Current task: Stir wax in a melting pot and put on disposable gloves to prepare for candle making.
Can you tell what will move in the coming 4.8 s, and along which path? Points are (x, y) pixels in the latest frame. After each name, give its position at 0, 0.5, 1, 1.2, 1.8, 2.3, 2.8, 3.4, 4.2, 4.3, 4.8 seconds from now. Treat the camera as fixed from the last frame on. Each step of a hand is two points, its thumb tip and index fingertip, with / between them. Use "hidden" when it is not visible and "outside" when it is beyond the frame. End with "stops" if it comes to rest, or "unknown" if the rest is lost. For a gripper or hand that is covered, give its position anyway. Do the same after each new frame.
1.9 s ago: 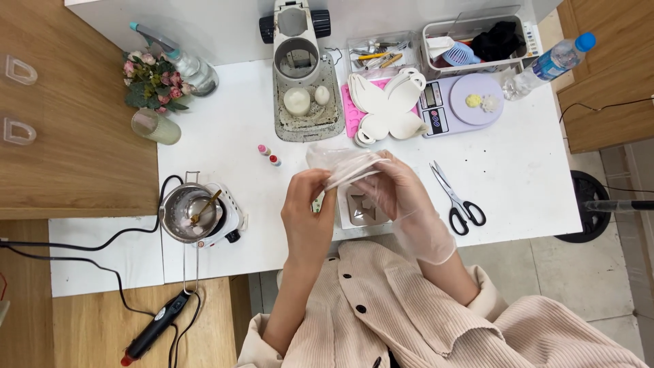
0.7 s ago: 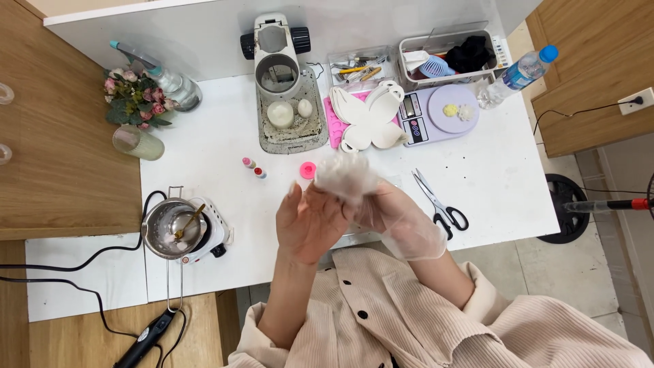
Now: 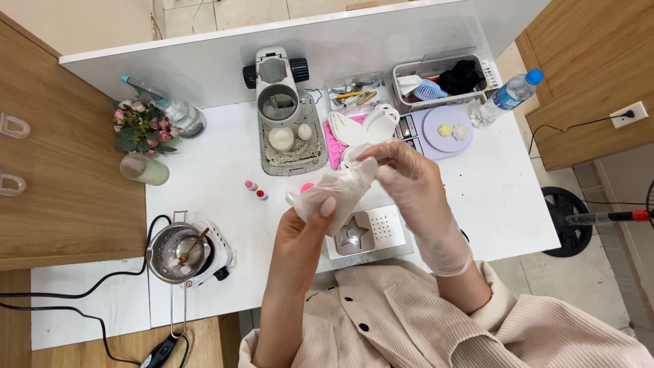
translucent disposable glove: (335, 192) (334, 186) (303, 202) (304, 207) (328, 215) (313, 211) (331, 219) (330, 207) (335, 217) (330, 217) (317, 215)
left hand: (320, 204)/(332, 192) (304, 203)/(314, 192) (308, 199)/(303, 189) (307, 202)/(312, 195) (312, 210)/(326, 206) (294, 204)/(300, 194) (298, 211)/(314, 199) (318, 216)/(317, 191) (319, 217)/(326, 201) (311, 212)/(321, 201) (306, 206)/(315, 197)
right hand: (376, 170)/(363, 162) (397, 129)/(397, 139) (339, 197)/(345, 178) (342, 198)/(347, 192) (378, 175)/(381, 185) (356, 206)/(348, 188) (360, 204)/(361, 199) (373, 193)/(372, 189) (367, 188)/(364, 181) (366, 186)/(366, 170) (348, 208)/(352, 191)

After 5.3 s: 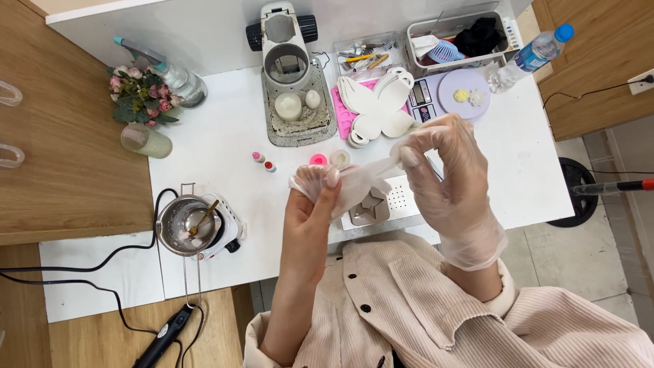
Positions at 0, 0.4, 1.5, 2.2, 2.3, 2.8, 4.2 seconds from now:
translucent disposable glove: (342, 184) (340, 185) (337, 169) (340, 165) (342, 169) (344, 170) (334, 169)
left hand: (328, 179)/(332, 170) (312, 180)/(323, 167) (350, 197)/(322, 147) (299, 200)/(327, 149) (292, 189)/(324, 151) (356, 190)/(329, 155) (333, 184)/(333, 161)
right hand: (400, 150)/(413, 153) (376, 184)/(375, 156) (389, 171)/(383, 161) (387, 168)/(388, 137) (392, 160)/(391, 146) (397, 149)/(393, 132) (362, 155)/(366, 148)

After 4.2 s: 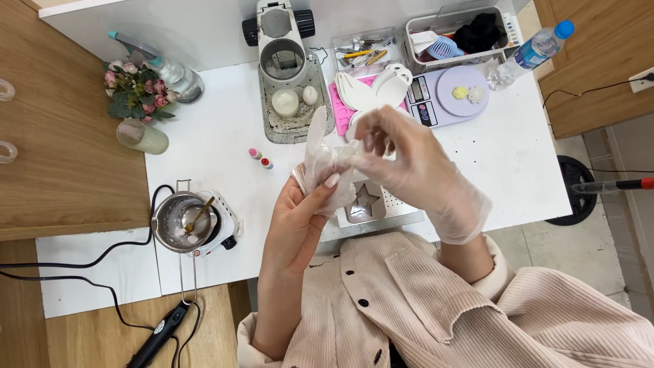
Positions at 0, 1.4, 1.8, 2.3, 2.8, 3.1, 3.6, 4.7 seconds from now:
translucent disposable glove: (327, 166) (321, 169) (323, 170) (325, 171) (303, 178) (312, 181) (326, 192) (324, 193)
left hand: (327, 181)/(327, 157) (325, 199)/(322, 160) (341, 202)/(336, 163) (339, 200)/(326, 155) (324, 201)/(308, 180) (342, 203)/(313, 161) (317, 190)/(319, 179) (327, 190)/(305, 169)
right hand: (355, 151)/(359, 144) (376, 173)/(366, 153) (390, 152)/(391, 149) (417, 132)/(415, 132) (403, 142)/(405, 142) (364, 175)/(363, 128) (365, 181)/(360, 180) (361, 196)/(357, 177)

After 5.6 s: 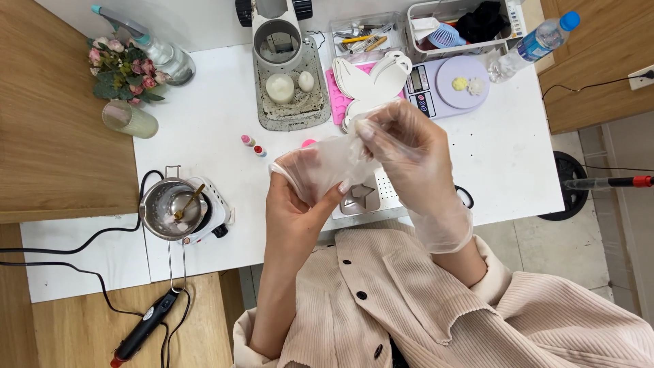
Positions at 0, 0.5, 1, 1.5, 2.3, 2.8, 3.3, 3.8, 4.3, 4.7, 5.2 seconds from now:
translucent disposable glove: (325, 167) (327, 169) (343, 179) (346, 193) (331, 182) (328, 180) (330, 180) (346, 201) (341, 195) (339, 188) (336, 156)
left hand: (343, 187)/(317, 155) (340, 184)/(318, 148) (344, 189)/(338, 156) (348, 194)/(354, 163) (339, 178)/(319, 161) (323, 174)/(319, 160) (338, 183)/(321, 166) (337, 195)/(337, 169) (330, 189)/(336, 165) (324, 189)/(327, 163) (269, 173)/(296, 171)
right hand: (363, 128)/(363, 129) (365, 126)/(367, 125) (362, 136)/(359, 135) (350, 152)/(343, 155) (366, 171)/(356, 173) (364, 173)/(360, 180) (357, 167)/(354, 155) (384, 123)/(358, 114) (377, 173)/(376, 162) (392, 141)/(400, 141) (416, 96)/(416, 105)

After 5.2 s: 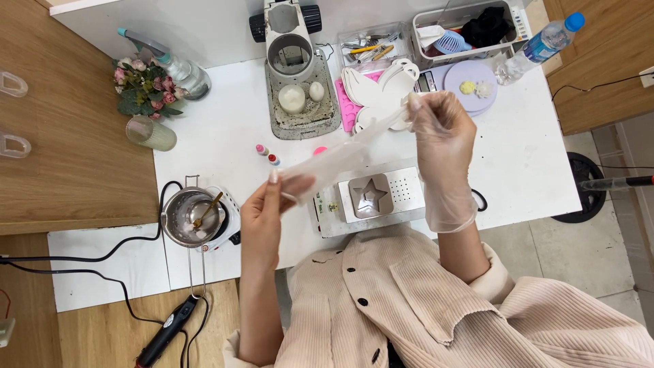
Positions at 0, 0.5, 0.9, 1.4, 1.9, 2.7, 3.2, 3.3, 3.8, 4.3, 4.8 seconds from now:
translucent disposable glove: (337, 158) (307, 149) (297, 160) (309, 174) (328, 165) (306, 166) (286, 167) (283, 167) (294, 157) (296, 159) (288, 166)
left hand: (273, 177)/(300, 175) (259, 175)/(281, 149) (287, 183)/(307, 164) (318, 188)/(309, 167) (328, 180)/(332, 168) (303, 173)/(306, 158) (278, 163)/(285, 153) (268, 163)/(287, 149) (279, 147)/(287, 126) (279, 157)/(288, 117) (278, 158)/(283, 122)
right hand: (413, 98)/(414, 107) (352, 137)/(365, 116) (327, 189)/(331, 172) (331, 175)/(342, 169) (321, 192)/(328, 185) (312, 187)/(317, 176) (306, 218)/(310, 213) (303, 224)/(309, 218) (307, 222)/(309, 214) (314, 224)/(311, 222) (310, 224)/(310, 224)

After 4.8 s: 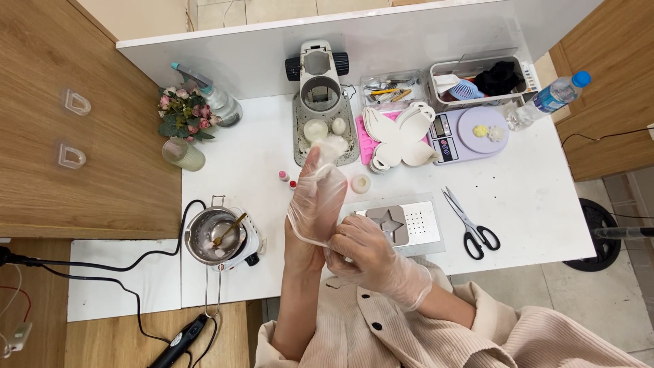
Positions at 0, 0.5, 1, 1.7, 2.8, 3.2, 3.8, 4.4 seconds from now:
translucent disposable glove: (319, 191) (303, 180) (301, 106) (370, 50) (384, 26) (379, 15) outside outside
left hand: (313, 183)/(316, 153) (308, 185)/(291, 140) (287, 108)/(317, 93) (375, 24)/outside outside outside outside outside
right hand: (334, 247)/(335, 246) (330, 245)/(328, 242) (330, 163)/(345, 153) (366, 125)/(374, 122) (373, 98)/(383, 102) (370, 97)/(380, 100) (363, 65)/(376, 68) (360, 58)/(369, 64)

